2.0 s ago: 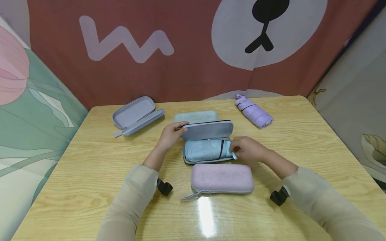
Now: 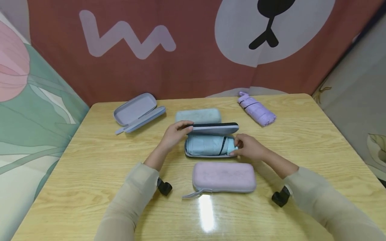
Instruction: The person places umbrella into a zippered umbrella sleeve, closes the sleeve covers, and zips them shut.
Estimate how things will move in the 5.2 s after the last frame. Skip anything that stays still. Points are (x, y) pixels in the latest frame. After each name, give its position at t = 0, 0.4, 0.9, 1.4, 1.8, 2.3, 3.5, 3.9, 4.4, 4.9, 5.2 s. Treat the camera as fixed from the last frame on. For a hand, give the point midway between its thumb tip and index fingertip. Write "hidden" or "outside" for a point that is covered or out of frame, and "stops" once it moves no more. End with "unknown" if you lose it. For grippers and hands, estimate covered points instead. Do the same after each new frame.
black zippered case: (211, 141) (212, 141) (212, 142) (212, 144) (212, 147) (212, 147) (215, 148) (215, 148) (215, 148) (211, 146) (208, 145)
left hand: (194, 125) (196, 131) (197, 133) (198, 141) (197, 143) (201, 143) (206, 146) (206, 145) (207, 146) (203, 145) (200, 143)
right hand: (235, 151) (239, 133) (237, 128) (235, 135) (232, 141) (228, 143) (217, 137) (219, 138) (223, 139) (230, 137) (233, 138)

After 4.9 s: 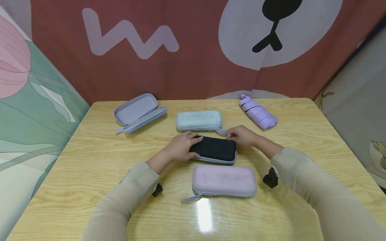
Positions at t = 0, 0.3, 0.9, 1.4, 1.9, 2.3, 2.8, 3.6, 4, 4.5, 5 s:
black zippered case: (212, 149) (208, 147) (208, 144) (208, 145) (208, 145) (209, 146) (210, 143) (210, 140) (207, 136) (211, 137) (217, 137)
left hand: (204, 147) (200, 145) (200, 143) (200, 143) (209, 145) (210, 145) (209, 142) (210, 139) (210, 135) (207, 144) (216, 148)
right hand: (231, 140) (234, 141) (234, 138) (235, 140) (234, 139) (231, 137) (238, 140) (235, 147) (233, 137) (235, 130) (236, 130)

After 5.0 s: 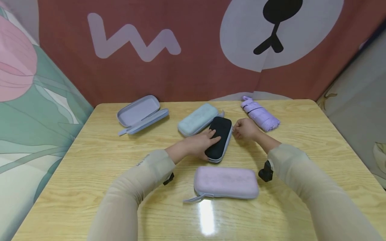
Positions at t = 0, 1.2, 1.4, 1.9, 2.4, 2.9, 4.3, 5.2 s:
black zippered case: (218, 139) (222, 137) (222, 138) (223, 139) (227, 145) (225, 150) (197, 152) (188, 157)
left hand: (217, 149) (224, 146) (226, 147) (229, 149) (231, 147) (222, 145) (194, 151) (188, 158)
right hand: (238, 131) (238, 149) (238, 149) (242, 145) (246, 143) (245, 146) (225, 156) (216, 166)

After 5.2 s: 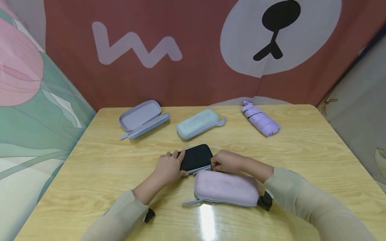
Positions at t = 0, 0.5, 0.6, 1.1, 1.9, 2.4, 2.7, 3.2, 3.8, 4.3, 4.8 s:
black zippered case: (189, 161) (181, 165) (179, 165) stops
periwinkle blue zippered case: (144, 120) (144, 120) (144, 120) (144, 120) (144, 120) (145, 120) (144, 120) (145, 120) (147, 123) (149, 125) (149, 126)
purple folded umbrella: (262, 120) (262, 120) (262, 120) (262, 120) (262, 120) (262, 120) (260, 119) (259, 119) (258, 121) (259, 120) (251, 118)
left hand: (188, 162) (180, 168) (178, 168) (163, 148) (144, 131) (138, 128) (137, 129) (139, 130) (141, 136) (139, 138) (139, 140)
right hand: (217, 171) (215, 171) (217, 169) (236, 146) (261, 128) (265, 126) (267, 124) (267, 125) (267, 127) (268, 124) (261, 121)

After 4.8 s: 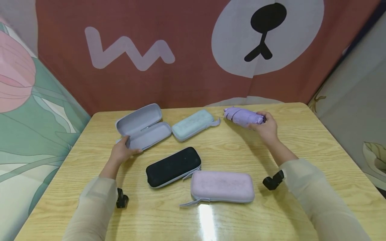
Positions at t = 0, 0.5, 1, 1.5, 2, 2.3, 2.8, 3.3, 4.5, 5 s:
mint green zippered case: (193, 126) (193, 126) (194, 125) (195, 124) (198, 121) stops
periwinkle blue zippered case: (144, 129) (144, 130) (146, 131) (149, 132) (154, 131) stops
purple folded umbrella: (244, 117) (226, 113) (199, 119) (183, 129) (174, 134) (171, 135) (168, 135) (165, 135) (158, 139) (157, 139)
right hand: (254, 120) (237, 116) (213, 118) (197, 126) (187, 130) (184, 131) (181, 129) (179, 128) (173, 132) (175, 137)

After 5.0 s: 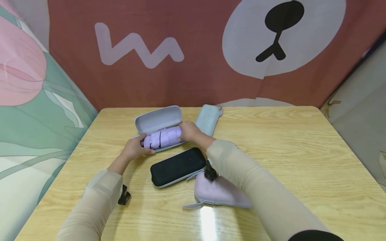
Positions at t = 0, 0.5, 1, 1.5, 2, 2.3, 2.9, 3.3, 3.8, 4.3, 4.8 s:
periwinkle blue zippered case: (160, 129) (161, 129) (162, 130) (162, 131) (163, 135) (163, 136) (164, 138) (165, 139) (166, 140) (171, 141) (172, 142)
left hand: (151, 143) (142, 128) (135, 118) (136, 122) (143, 127) (148, 132) (152, 138) (154, 139) (157, 139) (162, 138) (163, 139)
right hand: (181, 136) (179, 125) (178, 114) (177, 111) (180, 114) (181, 121) (180, 129) stops

